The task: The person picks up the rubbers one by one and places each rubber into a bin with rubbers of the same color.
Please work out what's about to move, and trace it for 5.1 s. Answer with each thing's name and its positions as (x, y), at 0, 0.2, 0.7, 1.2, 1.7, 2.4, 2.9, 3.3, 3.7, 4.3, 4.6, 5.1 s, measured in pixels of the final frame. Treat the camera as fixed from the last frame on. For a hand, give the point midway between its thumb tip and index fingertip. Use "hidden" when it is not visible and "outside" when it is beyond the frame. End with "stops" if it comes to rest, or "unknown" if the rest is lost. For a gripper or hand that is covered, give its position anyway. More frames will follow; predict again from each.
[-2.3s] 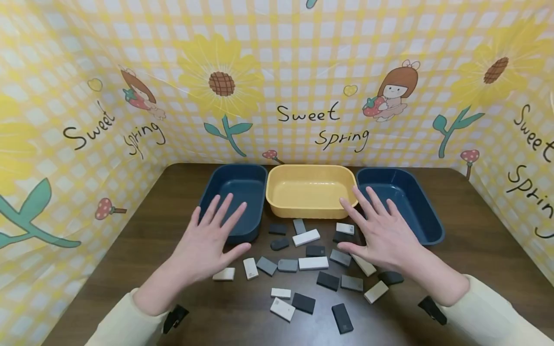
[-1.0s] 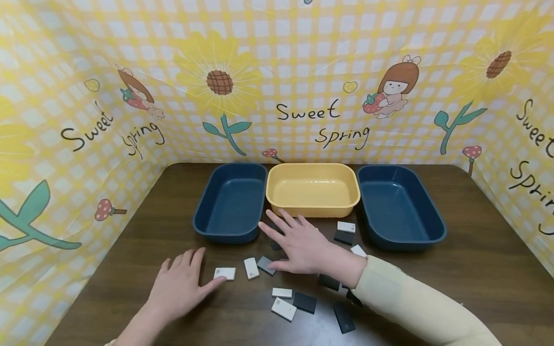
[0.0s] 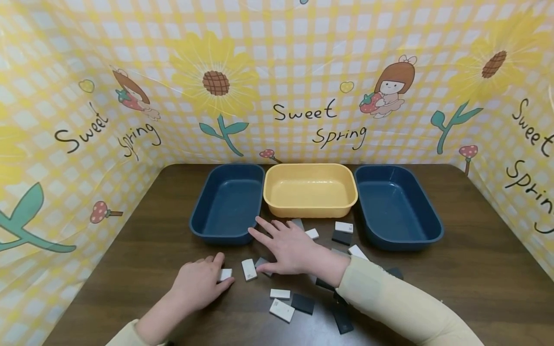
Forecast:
white rubber eraser: (224, 275) (223, 275) (197, 263) (181, 241) (203, 204) (227, 186) (225, 190) (227, 191) hidden hidden hidden (225, 191)
left hand: (219, 271) (218, 272) (191, 262) (175, 237) (197, 203) (219, 185) (215, 189) (217, 188) (219, 190) (219, 190) (221, 189) (215, 189)
right hand: (244, 248) (243, 247) (244, 247) (244, 246) (244, 244) (244, 233) (245, 228) (246, 227) (245, 229) (244, 228) (244, 229) (262, 227)

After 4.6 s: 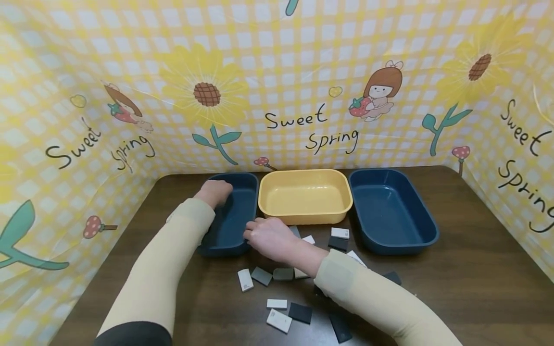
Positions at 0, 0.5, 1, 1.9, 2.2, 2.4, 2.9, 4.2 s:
white rubber eraser: (245, 280) (245, 280) (245, 280) (245, 280) (247, 284) (247, 283) (239, 281) (210, 218)
left hand: (216, 197) (209, 198) (210, 215) (243, 281) (243, 280) (242, 280) (236, 280) (207, 219)
right hand: (239, 238) (256, 235) (282, 235) (307, 246) (311, 242) (314, 240) (304, 237) (255, 235)

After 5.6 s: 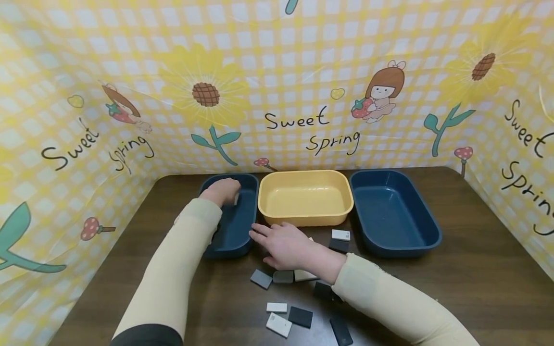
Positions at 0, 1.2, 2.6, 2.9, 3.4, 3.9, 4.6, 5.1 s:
left hand: (227, 198) (226, 199) (237, 240) (247, 255) (254, 274) (253, 274) (252, 276) (252, 268)
right hand: (247, 246) (246, 245) (313, 224) (326, 220) (329, 223) (329, 224) (331, 217) (331, 217)

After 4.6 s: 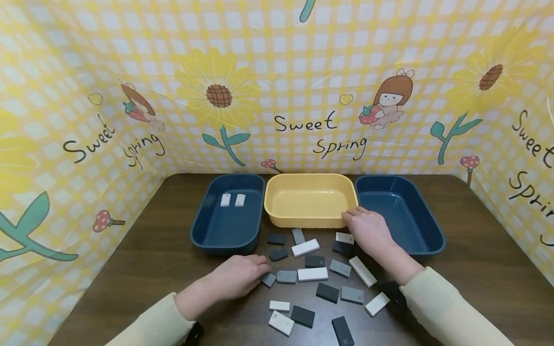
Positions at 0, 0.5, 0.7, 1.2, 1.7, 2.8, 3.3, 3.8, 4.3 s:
grey rubber eraser: (267, 279) (268, 268) (272, 257) (286, 213) (287, 205) (287, 212) stops
left hand: (257, 274) (257, 265) (260, 256) (274, 215) (272, 202) (273, 210) (277, 205) (279, 206) (274, 240)

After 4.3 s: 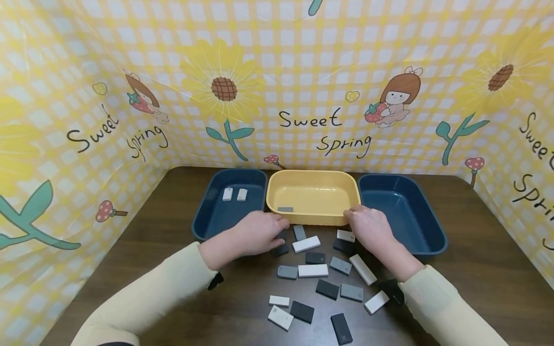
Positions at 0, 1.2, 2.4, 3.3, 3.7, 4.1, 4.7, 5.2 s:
black rubber eraser: (280, 250) hidden (280, 253) (294, 238) (312, 223) (325, 213) (374, 196) hidden
left hand: (275, 236) (275, 251) (272, 252) (287, 239) (305, 224) (317, 214) (369, 197) (367, 210)
right hand: (339, 218) (340, 219) (340, 219) (388, 197) (416, 209) (422, 221) stops

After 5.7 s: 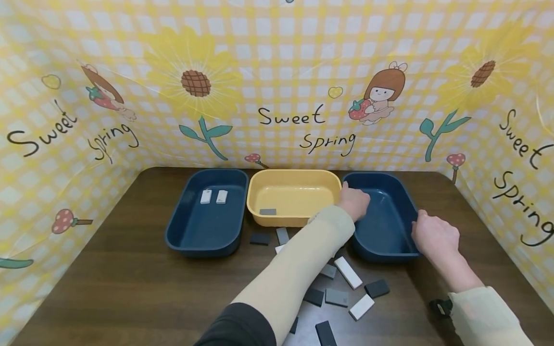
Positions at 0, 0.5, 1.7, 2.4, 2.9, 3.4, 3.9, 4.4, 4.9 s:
left hand: (352, 206) (350, 205) (327, 188) (275, 209) (259, 237) (258, 237) (257, 237) (259, 237) (263, 239)

